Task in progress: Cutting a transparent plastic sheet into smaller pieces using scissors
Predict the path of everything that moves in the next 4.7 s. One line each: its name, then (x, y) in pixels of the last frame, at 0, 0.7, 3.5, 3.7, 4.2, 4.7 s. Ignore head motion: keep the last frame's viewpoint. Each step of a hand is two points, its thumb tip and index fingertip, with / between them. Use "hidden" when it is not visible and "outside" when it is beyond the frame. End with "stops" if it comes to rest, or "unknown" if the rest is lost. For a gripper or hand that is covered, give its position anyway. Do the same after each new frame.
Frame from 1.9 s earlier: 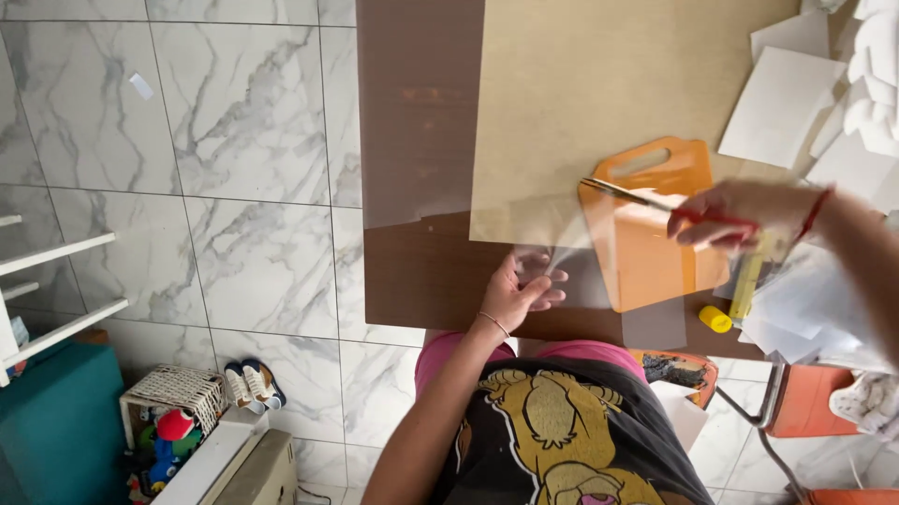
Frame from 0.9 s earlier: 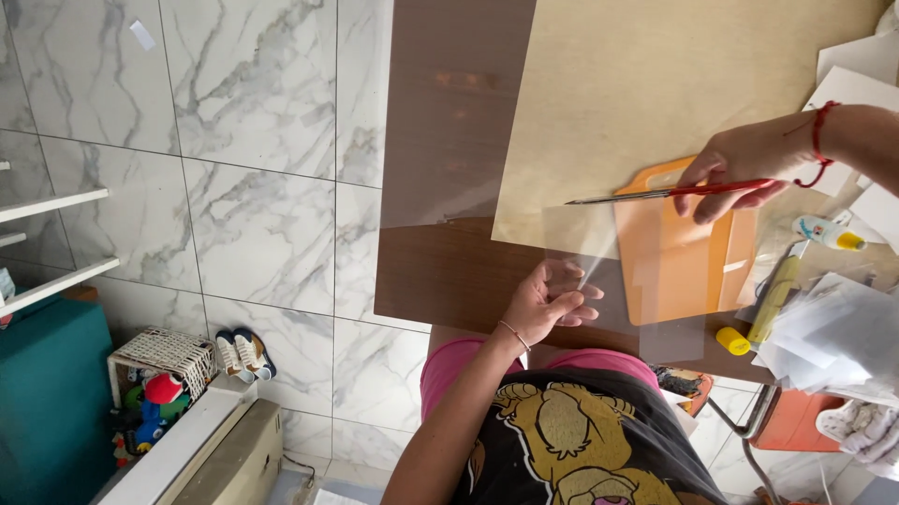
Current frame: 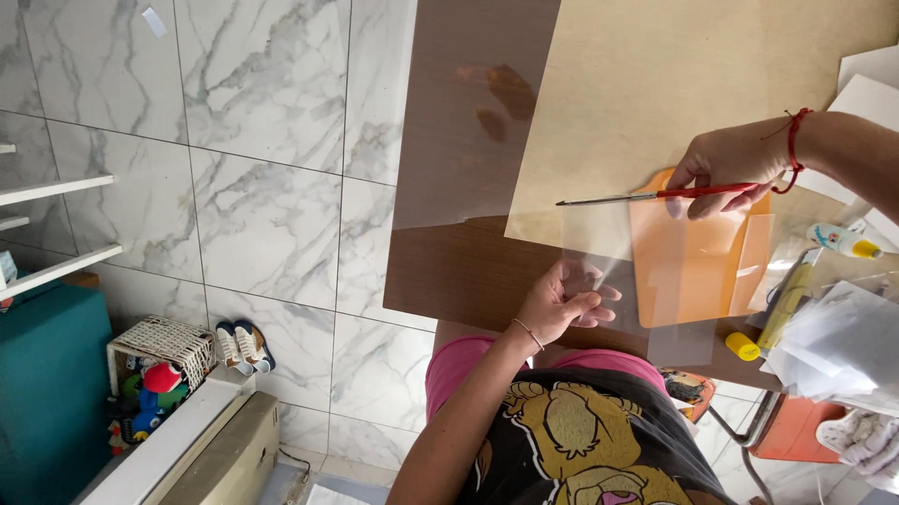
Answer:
red-handled scissors: (660, 194) (820, 299) hidden hidden (605, 281) (522, 215)
large transparent plastic sheet: (604, 98) (670, 105) (607, 170) (602, 173) (597, 177) (586, 186)
small translucent plastic rectangle: (604, 252) (700, 298) hidden hidden (540, 273) (458, 222)
left hand: (600, 298)/(596, 282) (660, 333)/(663, 307) (408, 224)/(414, 203) (402, 223)/(410, 204) (397, 205)/(418, 213) (416, 226)/(422, 213)
right hand: (714, 206)/(686, 223) (758, 338)/(785, 316) unknown

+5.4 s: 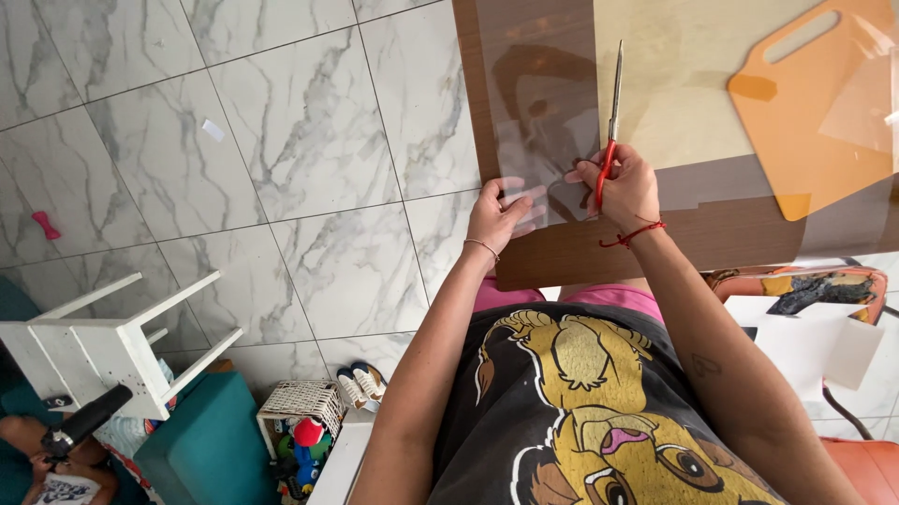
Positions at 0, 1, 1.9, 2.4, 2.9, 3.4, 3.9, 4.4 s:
red-handled scissors: (611, 140) (612, 255) (612, 238) (612, 224) (618, 214) (607, 188) (649, 154) (638, 109)
large transparent plastic sheet: (674, 77) (689, 66) (694, 65) (691, 72) (691, 62) (688, 64) (682, 63) (669, 57)
left hand: (533, 198)/(522, 180) (531, 195)/(529, 173) (535, 199)/(531, 175) (533, 200)/(530, 176) (525, 199)/(525, 175) (528, 205)/(528, 181) (524, 210)/(526, 191) (519, 213)/(523, 194)
right hand: (579, 165)/(595, 163) (602, 272)/(591, 282) (590, 268)/(591, 263) (588, 251)/(592, 250) (604, 251)/(597, 245) (580, 224)/(585, 219) (667, 162)/(654, 182) (661, 137)/(674, 135)

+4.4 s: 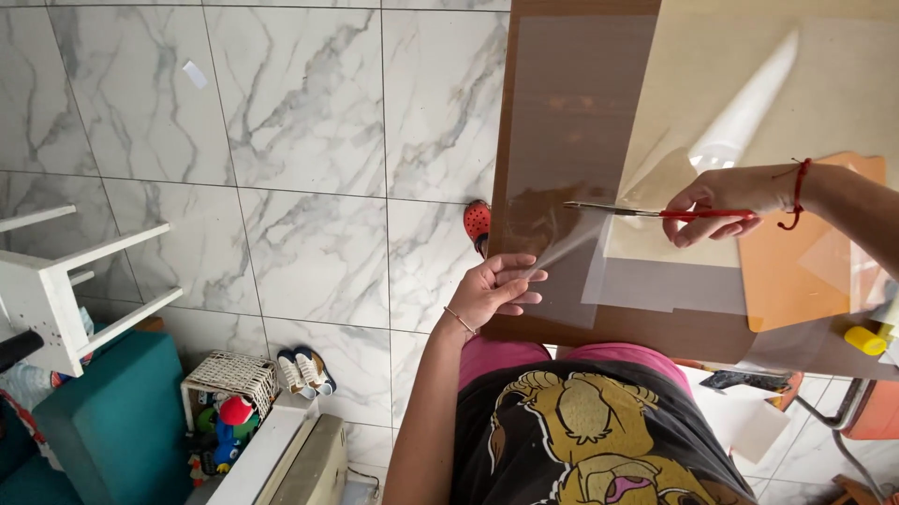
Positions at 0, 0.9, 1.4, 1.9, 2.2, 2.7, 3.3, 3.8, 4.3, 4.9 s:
red-handled scissors: (660, 213) (612, 210) (576, 205) (661, 134) (651, 123) (641, 129) (635, 128) (676, 192) (599, 264) (597, 251)
large transparent plastic sheet: (695, 168) (696, 168) (699, 168) (699, 168) (699, 168) (699, 168) (694, 170) (691, 173) (715, 172) (717, 171)
small translucent plastic rectangle: (553, 264) (543, 260) (544, 264) (569, 148) (572, 145) (561, 145) (558, 145) stops
left hand: (526, 282)/(532, 262) (523, 291)/(531, 268) (515, 292)/(523, 266) (539, 189)/(534, 165) (481, 153)/(480, 137) (488, 171)/(501, 149) (523, 158)/(517, 149) (522, 163)/(519, 155) (521, 171)/(519, 157) (521, 173)/(517, 162)
right hand: (675, 247)/(686, 248) (628, 245)/(627, 244) (602, 236)/(595, 234) (606, 171)/(631, 160) (608, 157)/(631, 149) (599, 156)/(621, 152) (597, 158)/(617, 153) (631, 209)/(639, 220) (594, 279)/(570, 282) (575, 276)/(574, 275)

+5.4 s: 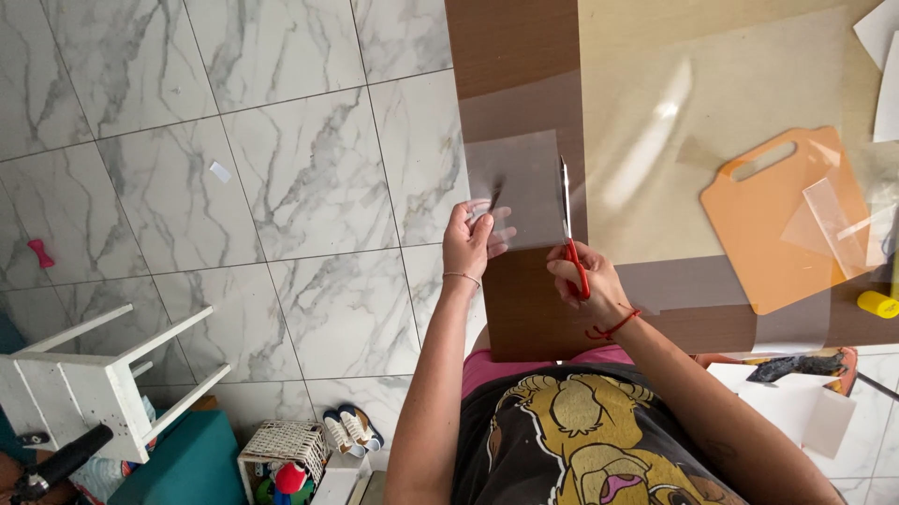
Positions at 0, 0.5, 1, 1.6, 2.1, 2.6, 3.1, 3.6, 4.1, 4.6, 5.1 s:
red-handled scissors: (569, 236) (565, 228) (564, 212) (558, 181) (555, 163) (556, 155) (702, 335) (809, 370) (860, 370) (895, 324) outside
large transparent plastic sheet: (660, 175) (660, 173) (661, 175) (669, 180) (668, 178) (683, 175) (698, 186) stops
small translucent plastic rectangle: (514, 192) (513, 191) (513, 191) (513, 191) (509, 189) (509, 202) (553, 304) (692, 356) (756, 365) (802, 311) (858, 279)
left hand: (486, 215)/(484, 203) (485, 216)/(486, 199) (485, 215)/(485, 199) (481, 218)/(482, 201) (477, 215)/(478, 197) (474, 225)/(475, 207) (499, 287)/(516, 280) (652, 323)/(672, 315) (728, 332)/(751, 323) (772, 283)/(791, 275) (822, 258)/(837, 249)
right hand: (547, 266)/(548, 261) (543, 260)/(546, 251) (540, 247)/(548, 243) (542, 214)/(541, 211) (539, 194)/(537, 193) (535, 187)/(539, 183) (713, 385)/(677, 358) (799, 423)/(785, 393) (839, 408)/(835, 393) (874, 363)/(865, 346) outside/(898, 302)

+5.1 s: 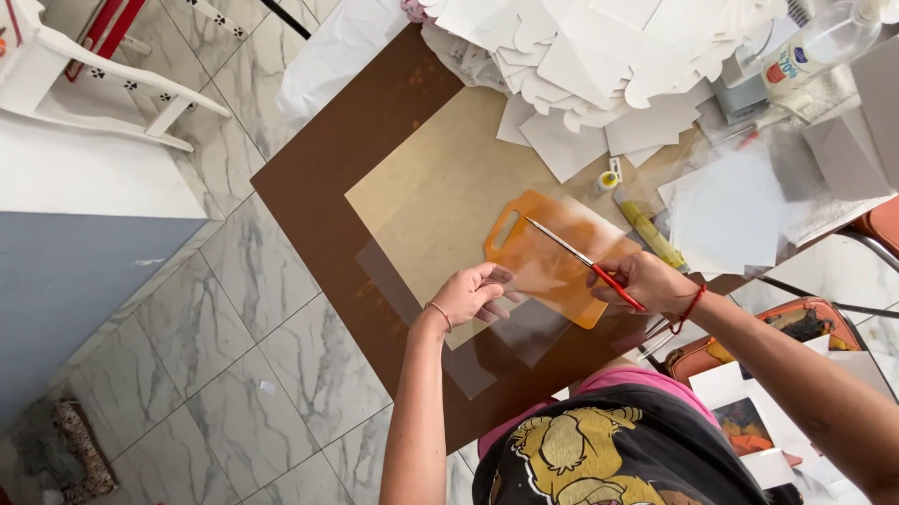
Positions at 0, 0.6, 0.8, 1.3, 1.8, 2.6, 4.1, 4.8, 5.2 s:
red-handled scissors: (590, 265) (766, 239) (811, 231) (861, 217) (848, 220) (526, 314) (491, 312) (493, 313) (543, 360)
small translucent plastic rectangle: (541, 288) (681, 225) (720, 213) (743, 204) (730, 216) (490, 361) (480, 358) stops
left hand: (499, 289)/(512, 277) (620, 250)/(620, 237) (663, 238)/(659, 227) (683, 213)/(679, 205) (670, 194)/(675, 181) (450, 372)/(449, 360) (458, 384)/(450, 362) (467, 375)/(461, 359) (462, 374)/(458, 359)
right hand: (596, 292)/(589, 287) (717, 254)/(721, 245) (744, 249)/(764, 244) (797, 228)/(809, 239) (795, 223)/(812, 232) (508, 347)/(518, 330) (493, 343)/(498, 327) (496, 343)/(497, 330) (531, 391)/(551, 387)

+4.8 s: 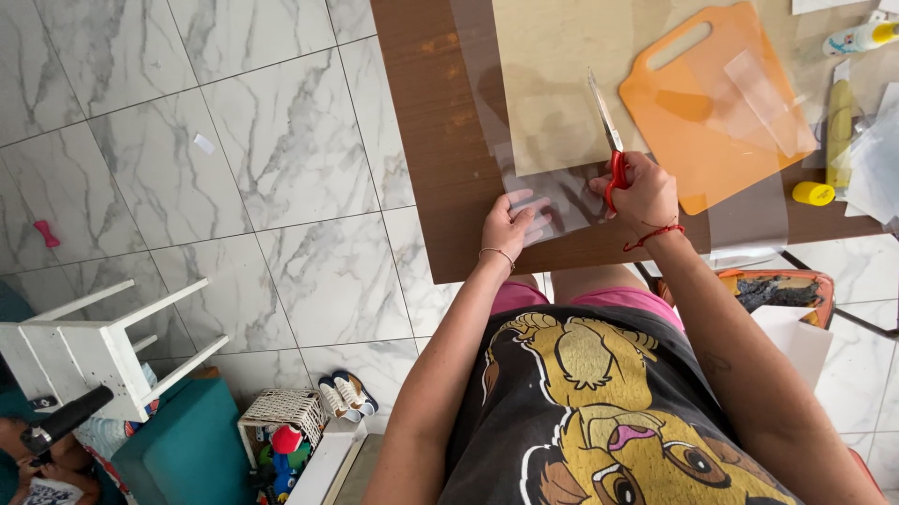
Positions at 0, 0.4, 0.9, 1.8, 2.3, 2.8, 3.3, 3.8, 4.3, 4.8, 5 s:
red-handled scissors: (615, 149) (674, 224) (639, 261) (628, 249) (624, 220) (620, 214) (612, 196) (645, 152) (639, 102) (627, 93) (596, 102)
large transparent plastic sheet: (618, 101) (619, 97) (618, 95) (621, 95) (623, 97) (625, 97) (623, 98) (623, 91) (619, 68) (615, 65) (615, 59)
right hand: (597, 185)/(605, 171) (640, 252)/(659, 257) (640, 279)/(631, 297) (612, 277)/(611, 272) (609, 256)/(602, 248) (598, 240)/(601, 238) (601, 232)/(598, 221) (661, 173)/(652, 190) (665, 116)/(687, 109) (661, 104)/(666, 110) (636, 102)/(629, 125)

